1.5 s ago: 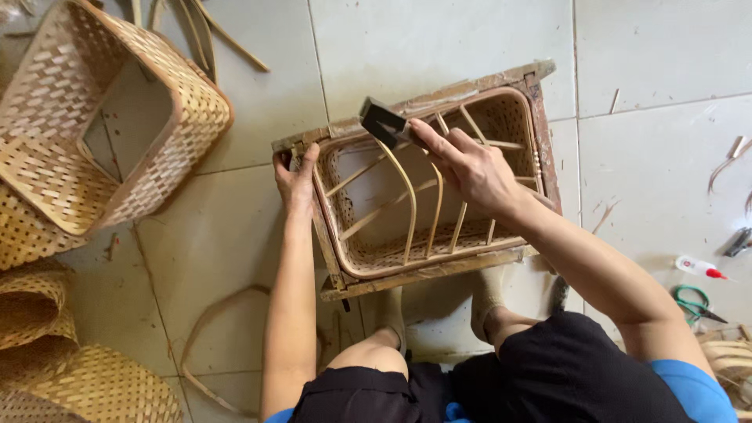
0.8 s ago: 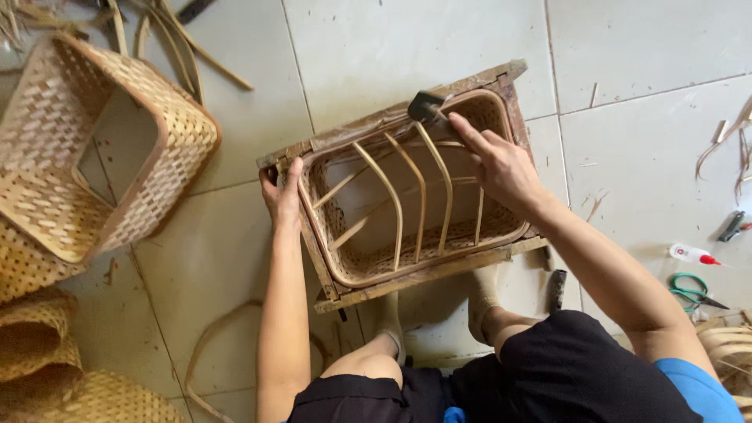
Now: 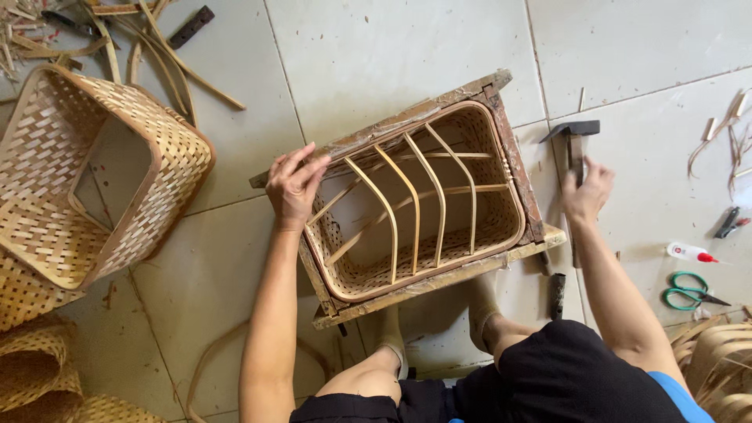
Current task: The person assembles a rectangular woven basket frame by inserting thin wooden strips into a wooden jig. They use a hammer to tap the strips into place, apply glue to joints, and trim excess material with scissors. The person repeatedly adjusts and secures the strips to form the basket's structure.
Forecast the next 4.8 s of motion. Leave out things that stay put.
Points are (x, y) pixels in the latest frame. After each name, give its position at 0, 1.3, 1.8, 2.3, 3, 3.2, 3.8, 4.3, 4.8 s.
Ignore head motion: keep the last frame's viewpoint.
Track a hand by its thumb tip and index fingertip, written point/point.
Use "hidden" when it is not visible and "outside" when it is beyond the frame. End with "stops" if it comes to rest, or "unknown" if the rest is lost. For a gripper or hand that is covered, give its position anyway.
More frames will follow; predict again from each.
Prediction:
short pale bamboo strip: (390, 214) (390, 214) (390, 214) (386, 221) (420, 226) (467, 194) (490, 153) (555, 173) (558, 208)
short tan bamboo strip: (416, 200) (415, 207) (416, 207) (406, 222) (423, 226) (469, 195) (490, 155) (559, 175) (561, 210)
short wide bamboo strip: (441, 194) (426, 202) (425, 203) (409, 219) (425, 224) (470, 191) (493, 152) (561, 173) (563, 208)
short thin bamboo strip: (471, 182) (471, 182) (471, 182) (471, 182) (471, 182) (480, 195) (475, 197) (558, 178) (564, 205)
left hand: (324, 166)/(325, 161) (328, 167)/(325, 163) (330, 168)/(328, 162) (328, 168)/(325, 165) (329, 170)/(323, 170) (328, 165)/(324, 165) (330, 167)/(325, 162) (325, 167)/(320, 165) (368, 170)/(370, 155)
right hand: (581, 171)/(597, 147) (397, 162)/(398, 168) (398, 168)/(401, 167) (361, 181)/(366, 170) (395, 195)/(396, 200) (448, 132)/(453, 128) (449, 137)/(454, 134) (519, 135)/(518, 122) (537, 167)/(546, 162)

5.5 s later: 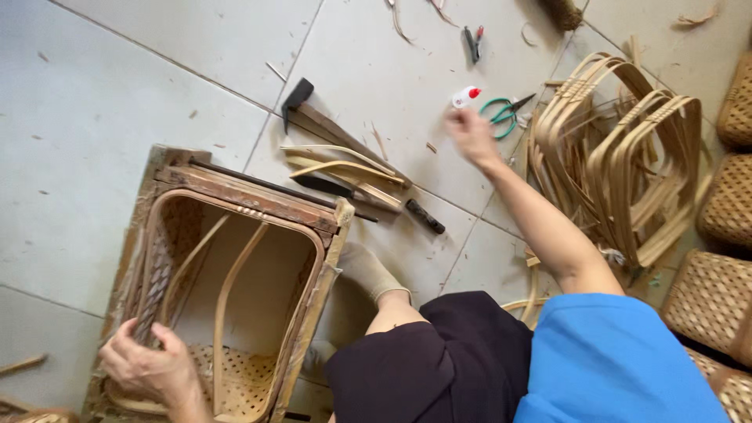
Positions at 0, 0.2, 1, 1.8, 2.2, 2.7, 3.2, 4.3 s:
green-handled scissors: (506, 113) (508, 110) (326, 154) (169, 205) (170, 211) (167, 219) (156, 237) (148, 250)
left hand: (154, 328)/(143, 328) (173, 316)/(155, 307) (175, 314)/(146, 302) (178, 318)/(149, 303) (175, 320)/(147, 304) (174, 322)/(143, 307) (173, 323)/(142, 308) (171, 328)/(134, 311)
right hand: (450, 120)/(451, 116) (492, 103)/(522, 94) (331, 167)/(325, 150) (197, 209)/(160, 180) (165, 209)/(156, 190) (185, 217)/(156, 190) (150, 234)/(145, 224) (156, 247)/(138, 234)

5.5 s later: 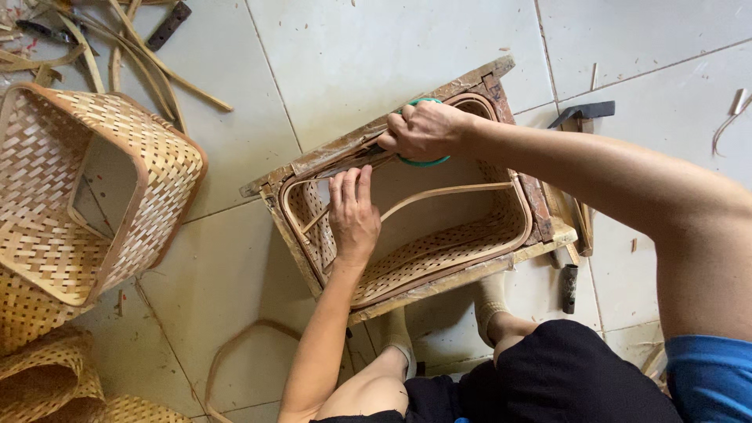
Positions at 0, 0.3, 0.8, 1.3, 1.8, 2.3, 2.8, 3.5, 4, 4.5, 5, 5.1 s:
green-handled scissors: (402, 141) (401, 142) (396, 148) (385, 146) (388, 150) (391, 148) (390, 155) (433, 145) outside (738, 420) outside (680, 175)
left hand: (362, 202)/(363, 167) (367, 201)/(365, 168) (368, 201)/(363, 168) (370, 201)/(367, 177) (372, 204)/(368, 175) (373, 204)/(365, 179) (373, 207)/(365, 176) (370, 207)/(379, 175) (334, 187)/(340, 164) (333, 180)/(344, 157) (354, 192)/(365, 160) (352, 201)/(359, 170)
right hand: (394, 139)/(396, 127) (391, 154)/(398, 128) (380, 150)/(391, 131) (377, 142)/(383, 128) (379, 144)/(383, 135) (376, 149)/(385, 134) (374, 158)/(380, 138) (424, 153)/(441, 131) outside (735, 414)/outside outside (684, 175)/(689, 171)

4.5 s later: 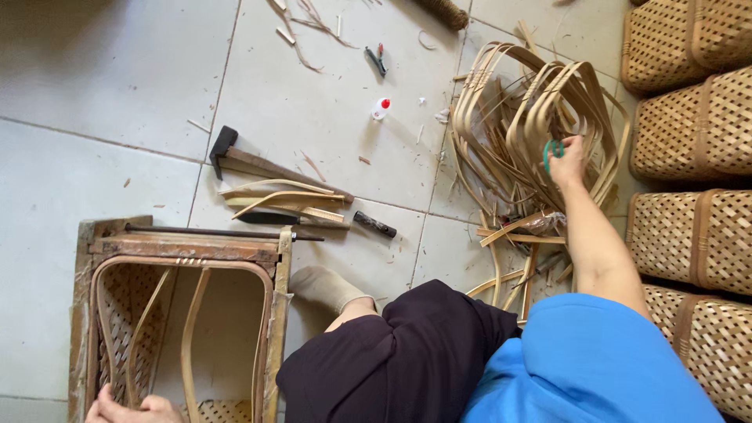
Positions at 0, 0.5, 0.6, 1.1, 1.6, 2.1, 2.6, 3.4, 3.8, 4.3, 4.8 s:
green-handled scissors: (555, 146) (391, 87) (247, 159) outside outside outside outside outside outside (79, 214) (223, 147)
left hand: (139, 418)/(120, 401) (158, 408)/(126, 390) (166, 412)/(135, 397) (170, 413)/(125, 412) (174, 406)/(135, 406) (173, 412)/(139, 409) (175, 412)/(145, 407) (172, 411)/(147, 406) (171, 410)/(150, 406) (135, 394)/(122, 406) (129, 385)/(123, 391)
right hand: (549, 144)/(563, 133) (388, 84)/(389, 79) (261, 146)/(257, 143) (111, 402)/(71, 393) (121, 400)/(83, 400) (101, 414)/(88, 410) (104, 411)/(84, 411) (101, 418)/(87, 417) outside/(98, 413) (89, 196)/(100, 176) (213, 150)/(199, 137)

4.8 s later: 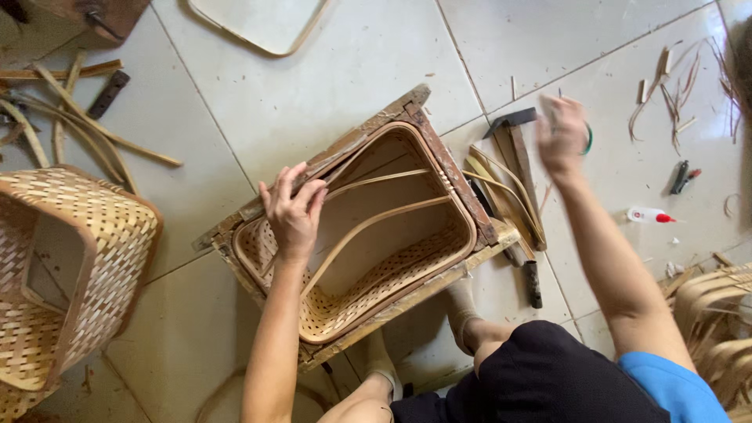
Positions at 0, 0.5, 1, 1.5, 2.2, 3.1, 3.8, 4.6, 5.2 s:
short thin bamboo strip: (517, 186) (515, 190) (513, 194) (511, 198) (480, 168) (424, 199) (418, 199) (424, 194) (424, 194)
left hand: (323, 187)/(320, 186) (326, 189)/(320, 191) (321, 185)/(312, 188) (406, 270)/(397, 257) (428, 300)/(420, 272) (347, 172)/(340, 157) (339, 165)/(335, 156) (322, 180)/(316, 174) (323, 174)/(319, 174)
right hand: (538, 115)/(545, 98) (414, 131)/(404, 117) (413, 130)/(405, 118) (476, 155)/(482, 157) (477, 123)/(456, 109) (397, 153)/(394, 154) (381, 157)/(382, 151) (477, 154)/(488, 143) (381, 157)/(374, 152)

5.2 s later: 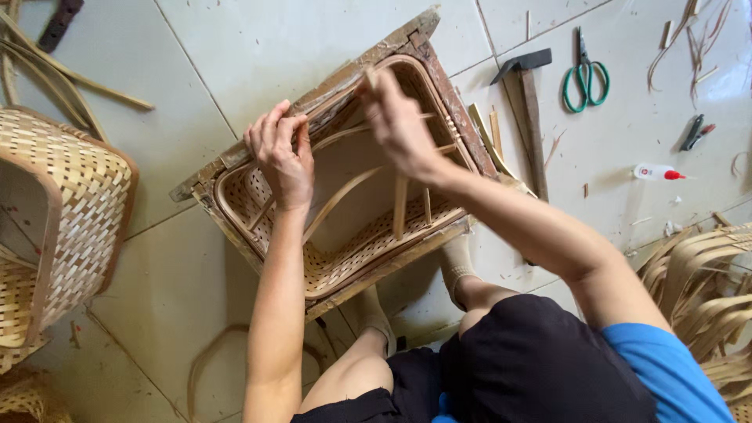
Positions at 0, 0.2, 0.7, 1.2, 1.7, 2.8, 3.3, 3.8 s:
short wide bamboo strip: (399, 153) (386, 164) (379, 165) (377, 168) (386, 166) stops
left hand: (306, 118)/(302, 118) (304, 118)/(301, 118) (306, 117)/(303, 117) (304, 116)/(302, 117) (292, 137)/(287, 130) (286, 132)/(284, 132) (287, 135)/(283, 134) (278, 145)/(276, 143)
right hand: (372, 96)/(364, 90) (352, 103)/(354, 103) (345, 127)/(346, 119) (342, 135)/(342, 124) (514, 72)/(518, 73) (314, 133)/(316, 132) (324, 146)/(329, 147) (413, 126)/(392, 113)

